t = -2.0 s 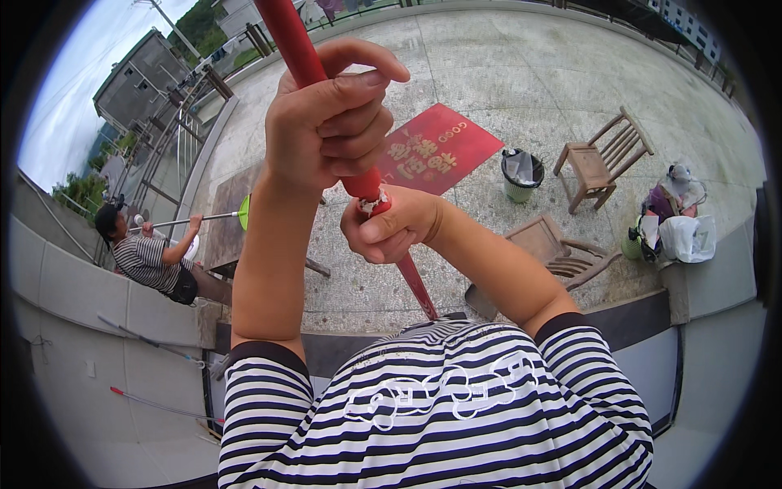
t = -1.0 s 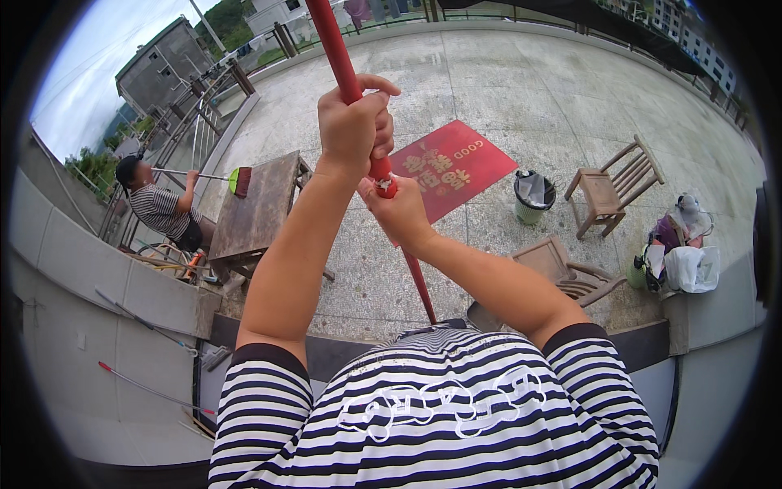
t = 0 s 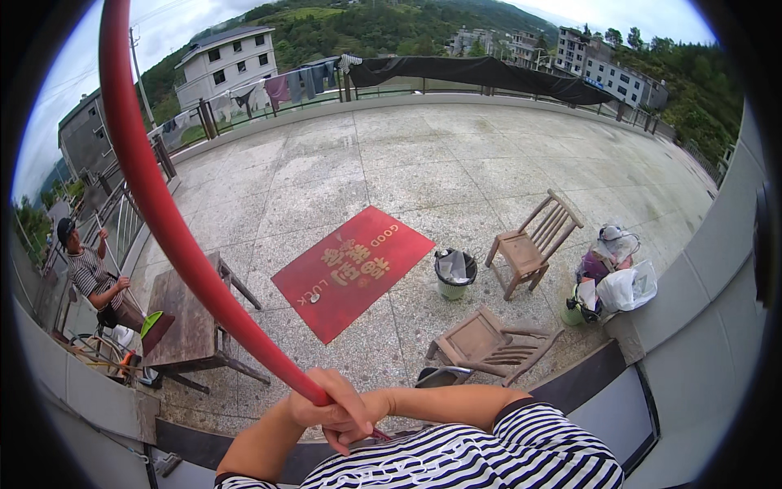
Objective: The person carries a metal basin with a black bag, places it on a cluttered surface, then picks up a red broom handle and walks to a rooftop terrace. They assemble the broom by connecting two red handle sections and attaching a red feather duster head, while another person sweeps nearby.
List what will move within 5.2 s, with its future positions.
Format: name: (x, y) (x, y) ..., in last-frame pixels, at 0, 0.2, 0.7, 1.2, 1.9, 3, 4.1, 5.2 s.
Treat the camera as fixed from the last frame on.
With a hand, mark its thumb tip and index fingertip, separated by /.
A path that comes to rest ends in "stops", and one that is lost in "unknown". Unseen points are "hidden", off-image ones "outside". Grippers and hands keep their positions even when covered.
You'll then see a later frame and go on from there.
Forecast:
red pole section with collar and plug end: (171, 238) (132, 238) (228, 171) (267, 159) (273, 160) (341, 182) (391, 222) (497, 173)
red pole section with open socket end: (379, 435) (378, 432) (378, 424) (377, 417) hidden hidden (404, 418) (449, 384)
left hand: (351, 417)/(361, 423) (351, 416)/(356, 427) (359, 369)/(364, 376) (298, 285)/(344, 316) (290, 300)/(326, 333) (398, 292)/(400, 291) (426, 318)/(435, 318) (461, 384)/(458, 374)
right hand: (336, 443)/(336, 441) (334, 446)/(324, 444) (336, 409)/(332, 404) (361, 428)/(355, 432) (331, 404)/(326, 407) (363, 390)/(358, 390) (378, 394)/(373, 396) (483, 273)/(463, 304)

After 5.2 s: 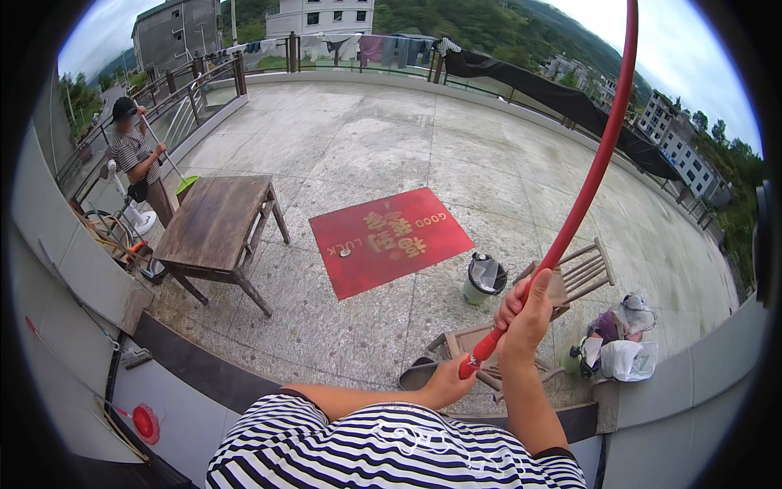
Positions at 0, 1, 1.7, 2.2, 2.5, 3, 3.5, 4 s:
red pole section with collar and plug end: (589, 196) (555, 218) (580, 258) (570, 238) (567, 215) (568, 220) (583, 214) (561, 239)
red pole section with open socket end: (466, 370) (435, 396) (459, 389) (460, 378) (472, 362) (452, 374) (454, 375) (473, 361)
left hand: (476, 374)/(476, 364) (471, 377)/(471, 371) (493, 389)/(493, 383) (500, 368)/(501, 361) (502, 339)/(501, 333) (490, 371)/(491, 362) (501, 361)/(502, 351) (506, 350)/(504, 344)
right hand: (551, 273)/(522, 295) (555, 263)/(515, 288) (605, 252)/(569, 286) (591, 222)/(558, 254) (589, 208)/(556, 240) (589, 205)/(561, 249) (609, 201)/(577, 239) (601, 204)/(567, 231)

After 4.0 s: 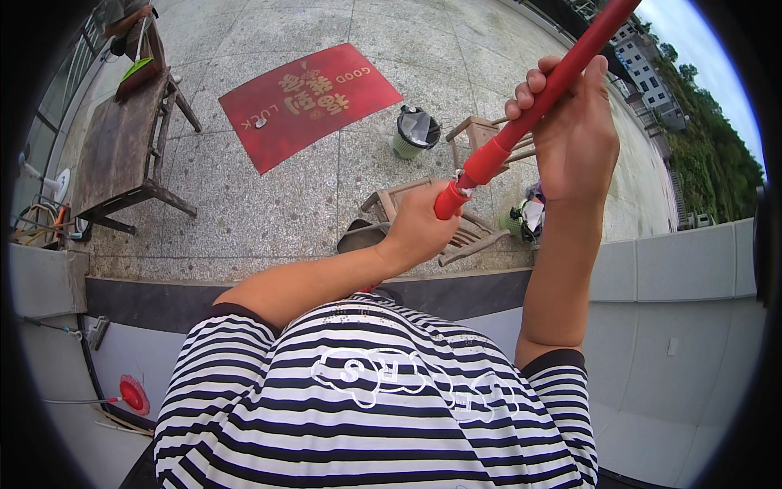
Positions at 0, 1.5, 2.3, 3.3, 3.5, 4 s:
red pole section with collar and plug end: (556, 86) (620, 144) (668, 140) (684, 157) (623, 145) (649, 185)
red pole section with open socket end: (422, 235) (438, 273) (448, 277) (461, 285) (429, 278) (453, 292)
left hand: (462, 220)/(459, 212) (475, 284)/(479, 265) (493, 284)/(494, 268) (500, 292)/(506, 276) (508, 232)/(506, 224) (512, 299)/(516, 280)
right hand: (620, 60)/(566, 77) (672, 123)/(638, 156) (686, 136)/(652, 169) (706, 168)/(670, 193) (669, 140)/(617, 125) (714, 171)/(676, 192)

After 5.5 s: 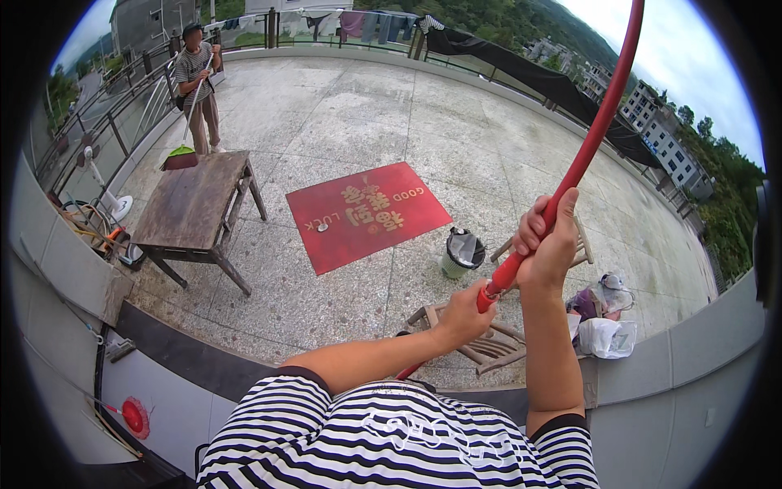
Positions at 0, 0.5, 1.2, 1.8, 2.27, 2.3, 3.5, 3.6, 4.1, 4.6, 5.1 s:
red pole section with collar and plug end: (584, 159) (568, 152) (489, 98) (425, 102) (456, 97) (458, 97) (480, 141) (462, 155) (467, 152) (463, 131) (500, 143)
red pole section with open socket end: (446, 335) (433, 347) (382, 314) (363, 309) (354, 316) (356, 317) (361, 304) (363, 298) (385, 309) (388, 310) (400, 318)
left hand: (494, 302)/(494, 291) (461, 347)/(464, 338) (415, 303)/(412, 297) (392, 303)/(393, 297) (390, 305)/(390, 298) (391, 307)/(392, 300) (265, 185)/(237, 103) (333, 228)/(332, 155) (419, 293)/(422, 276) (420, 292)/(420, 281) (434, 302)/(432, 295)
right hand: (581, 190)/(544, 209) (564, 188)/(537, 232) (475, 161)/(444, 193) (428, 135)/(403, 178) (454, 146)/(416, 187) (457, 147)/(418, 190) (493, 155)/(454, 197) (489, 151)/(446, 190) (480, 152)/(446, 174) (474, 149)/(442, 181) (513, 158)/(475, 197)

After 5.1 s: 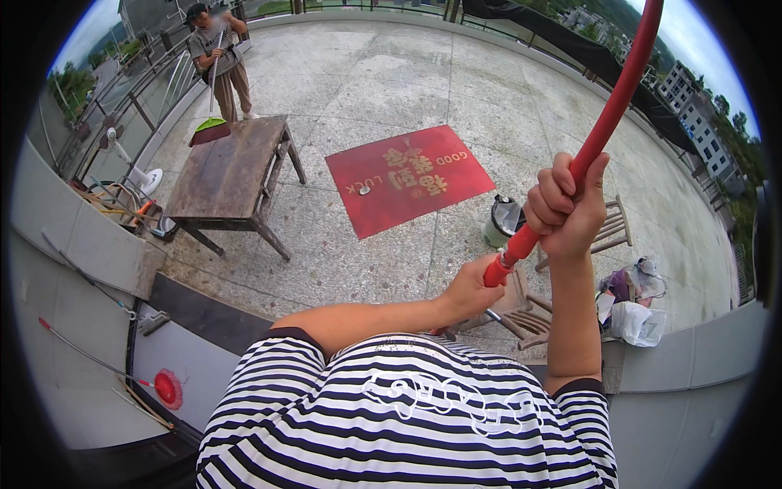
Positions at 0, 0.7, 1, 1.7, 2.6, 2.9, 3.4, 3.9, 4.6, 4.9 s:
red pole section with collar and plug end: (599, 137) (600, 160) (591, 146) (564, 181) (525, 145) (521, 146) (511, 138) (546, 153) (542, 55) (543, 103)
red pole section with open socket end: (469, 300) (484, 292) (473, 296) (490, 282) (457, 275) (453, 273) (445, 275) (445, 280) (472, 291) (485, 285)
left hand: (504, 285)/(503, 277) (510, 281)/(509, 269) (515, 285)/(513, 276) (560, 232)/(567, 238) (539, 190)/(546, 199) (533, 190)/(541, 197) (530, 39)/(581, 66) (592, 14)/(601, 87) unknown
right hand: (609, 154)/(570, 188) (631, 156)/(585, 183) (615, 129)/(592, 167) (632, 89)/(614, 137) (442, 239)/(444, 260) (437, 235)/(439, 253) (433, 259)/(436, 269) (423, 241)/(429, 261) (466, 253)/(467, 267) (484, 252)/(480, 251)

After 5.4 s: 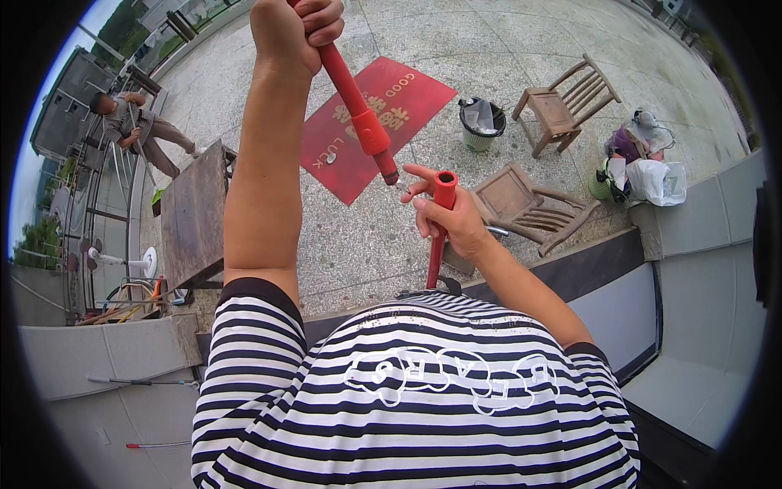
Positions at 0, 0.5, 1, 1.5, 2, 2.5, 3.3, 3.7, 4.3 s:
red pole section with collar and plug end: (346, 86) (320, 103) (349, 80) (340, 93) (360, 106) (380, 105) (364, 123) (369, 122) (361, 125)
red pole section with open socket end: (439, 235) (428, 243) (419, 245) (413, 252) (409, 255) (403, 254) (398, 257) (385, 264) (376, 271)
left hand: outside (248, 11)/(282, 26) outside outside/(303, 4) outside/(336, 6) outside outside/(353, 41) outside/(363, 34) (329, 7)/(359, 47)
right hand: (418, 203)/(410, 171) (400, 218)/(398, 217) (391, 214)/(385, 210) (385, 220)/(379, 218) (377, 211)/(385, 219) (369, 210)/(378, 226) (364, 220)/(374, 227) (388, 179)/(366, 180) (381, 194)/(364, 185)

